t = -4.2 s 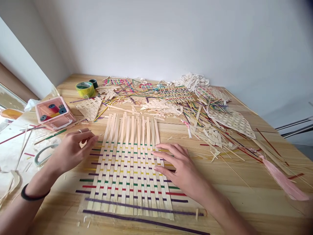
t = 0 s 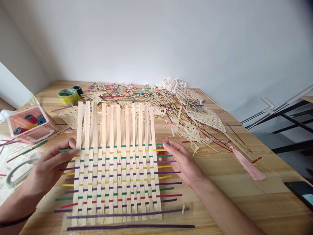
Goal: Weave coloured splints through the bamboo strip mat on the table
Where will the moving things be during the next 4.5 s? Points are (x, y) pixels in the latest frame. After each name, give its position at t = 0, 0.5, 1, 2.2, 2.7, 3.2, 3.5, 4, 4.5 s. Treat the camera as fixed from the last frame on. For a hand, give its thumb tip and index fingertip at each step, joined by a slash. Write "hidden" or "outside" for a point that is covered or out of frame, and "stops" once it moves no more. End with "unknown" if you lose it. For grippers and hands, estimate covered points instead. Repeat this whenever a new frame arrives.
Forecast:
left hand: (78, 149)/(71, 152) (77, 148)/(68, 155) (74, 145)/(73, 149) (86, 147)/(83, 149) (87, 149)/(86, 150) (88, 150)/(88, 142) (99, 162)/(103, 151) (104, 164)/(105, 149) (112, 160)/(107, 148)
right hand: (163, 143)/(162, 148) (161, 143)/(163, 149) (165, 142)/(164, 147) (158, 144)/(155, 143) (156, 149)/(152, 147) (153, 153)/(146, 146) (147, 161)/(139, 148) (146, 161)/(138, 148) (144, 161)/(138, 147)

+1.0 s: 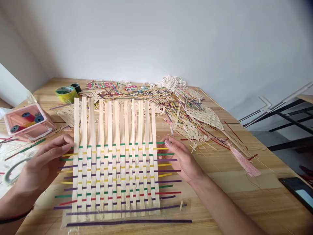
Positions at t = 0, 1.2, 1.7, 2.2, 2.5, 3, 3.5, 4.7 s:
left hand: (73, 144)/(71, 148) (85, 146)/(82, 148) (86, 148)/(85, 149) (87, 149)/(87, 141) (99, 161)/(102, 150) (103, 162)/(105, 148) (111, 158)/(106, 146) (106, 162)/(106, 149)
right hand: (163, 141)/(162, 146) (157, 143)/(153, 142) (155, 147)/(151, 145) (152, 152)/(145, 144) (146, 160)/(138, 146) stops

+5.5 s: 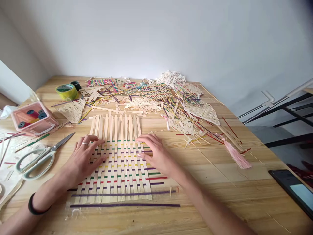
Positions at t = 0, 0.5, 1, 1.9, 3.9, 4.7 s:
left hand: (105, 154)/(105, 142) (101, 152)/(103, 142) (100, 152)/(102, 140) (85, 136)/(83, 135) unknown
right hand: (139, 153)/(134, 142) (139, 153)/(135, 142) (138, 153)/(135, 142) (148, 141)/(143, 137) (151, 136)/(149, 137) (152, 137)/(150, 133)

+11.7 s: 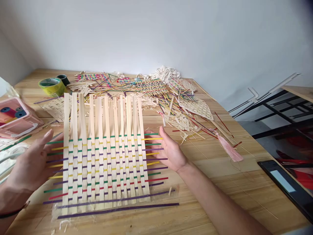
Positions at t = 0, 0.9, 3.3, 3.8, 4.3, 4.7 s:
left hand: (57, 135)/(69, 135) (46, 132)/(64, 126) unknown
right hand: (156, 125)/(140, 133) (162, 121)/(147, 130) (161, 126)/(148, 133) (162, 123)/(148, 132) (153, 129)/(147, 134) (146, 133)/(143, 134)

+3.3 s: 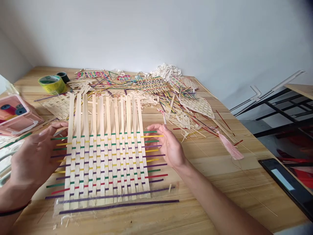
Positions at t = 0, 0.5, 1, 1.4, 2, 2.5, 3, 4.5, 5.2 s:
right hand: (162, 124)/(149, 131) (162, 122)/(149, 131) (153, 127)/(147, 132) (147, 131)/(144, 132) (147, 131)/(144, 133) (146, 132)/(144, 134) (146, 132)/(144, 134) (142, 140)/(143, 133) (152, 130)/(146, 133)

